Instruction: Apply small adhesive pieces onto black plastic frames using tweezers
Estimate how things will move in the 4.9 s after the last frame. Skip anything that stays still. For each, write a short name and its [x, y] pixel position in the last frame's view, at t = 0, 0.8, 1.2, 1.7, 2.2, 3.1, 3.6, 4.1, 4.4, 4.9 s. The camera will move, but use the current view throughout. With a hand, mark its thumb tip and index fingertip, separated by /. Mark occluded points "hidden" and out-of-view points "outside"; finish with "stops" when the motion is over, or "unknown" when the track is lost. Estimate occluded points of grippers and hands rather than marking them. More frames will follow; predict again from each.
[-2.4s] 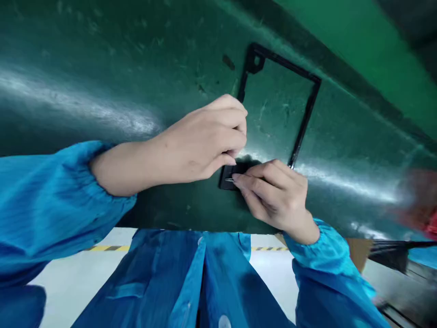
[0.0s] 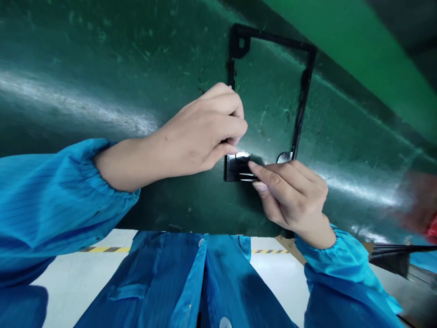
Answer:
metal tweezers: [251, 178] [235, 174] [234, 174] [236, 173] [235, 183] [236, 174] [234, 176] [231, 196] [237, 176] [235, 176]
right hand: [254, 183]/[250, 167] [243, 179]/[240, 173] [242, 178]/[238, 176] [242, 176]/[242, 175] [241, 184]/[242, 181] [240, 180]/[242, 171] [238, 179]/[240, 175] [236, 196]/[237, 191] [241, 181]/[243, 175] [239, 182]/[240, 175]

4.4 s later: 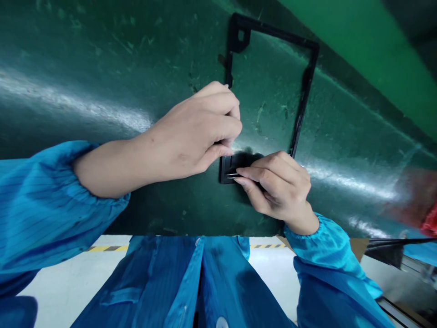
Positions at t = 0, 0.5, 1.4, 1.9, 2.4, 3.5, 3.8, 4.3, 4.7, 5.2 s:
metal tweezers: [234, 176] [232, 175] [233, 175] [232, 176] [233, 173] [230, 179] [230, 187] [233, 173] [232, 178] [236, 181]
right hand: [238, 180]/[239, 174] [236, 181]/[237, 174] [236, 179]/[239, 175] [234, 181]/[236, 175] [234, 179]/[238, 172] [232, 181]/[238, 182] [232, 188]/[237, 189] [234, 179]/[237, 173] [234, 179]/[239, 177] [239, 182]/[245, 180]

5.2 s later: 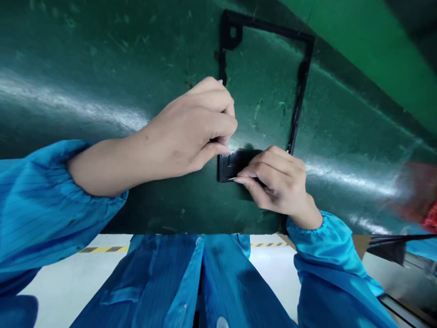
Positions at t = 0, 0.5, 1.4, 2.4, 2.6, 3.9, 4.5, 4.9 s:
metal tweezers: [234, 179] [233, 172] [251, 157] [233, 173] [231, 176] stops
left hand: [229, 143]/[218, 151] [230, 145]/[217, 151] [251, 152]/[237, 162] [227, 152]/[219, 159] stops
right hand: [238, 180]/[243, 177] [234, 178]/[237, 171] [242, 161]/[253, 153] [240, 177]/[239, 175] [238, 179]/[237, 176] stops

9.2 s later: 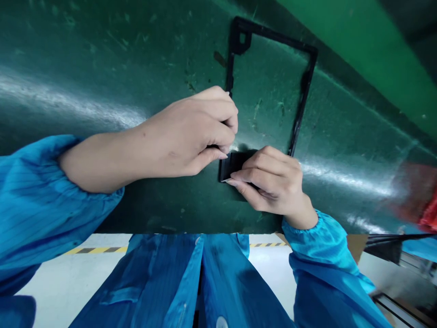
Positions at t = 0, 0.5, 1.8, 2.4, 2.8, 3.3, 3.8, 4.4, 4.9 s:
metal tweezers: [227, 179] [227, 176] [227, 180] [227, 178] [226, 180] [236, 173] [227, 180] stops
right hand: [231, 184]/[234, 178] [230, 181]/[235, 178] [231, 182]/[232, 179] [231, 182]/[233, 179] [231, 184]/[232, 179] [239, 177]/[241, 173] [230, 182]/[233, 179] stops

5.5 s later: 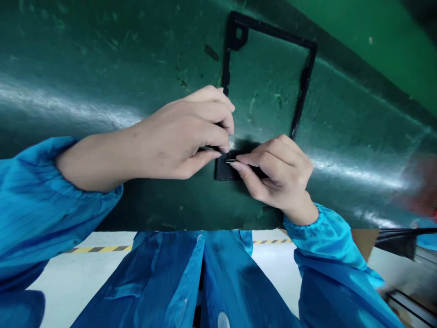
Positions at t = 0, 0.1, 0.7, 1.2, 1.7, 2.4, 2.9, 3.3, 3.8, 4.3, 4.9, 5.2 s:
black plastic frame: [264, 104] [265, 105] [279, 101] [271, 101] [269, 93] [265, 92] [265, 94] [263, 93] [262, 91] [266, 96] [269, 100] [269, 99]
metal tweezers: [232, 161] [232, 165] [240, 152] [225, 165] [224, 162] [250, 154] [238, 158] [228, 153] [319, 149] [320, 130] [236, 159] [235, 160]
left hand: [219, 154]/[222, 159] [216, 161]/[224, 161] [239, 152]/[228, 163] [216, 191]/[226, 156] [223, 169]/[217, 157] [222, 170]/[226, 151] [222, 171]/[225, 151] [228, 161]/[225, 150] [229, 150]/[223, 154] [227, 155]/[224, 159] [224, 169]/[228, 158] [224, 167]/[230, 155]
right hand: [238, 165]/[240, 163] [235, 168]/[238, 165] [243, 165]/[244, 154] [231, 173]/[231, 163] [236, 166]/[239, 166] [252, 159]/[240, 151] [246, 161]/[245, 156] [237, 160]/[250, 173] [232, 160]/[240, 165] [231, 164]/[240, 164] [245, 159]/[245, 155] [242, 159]/[249, 160]

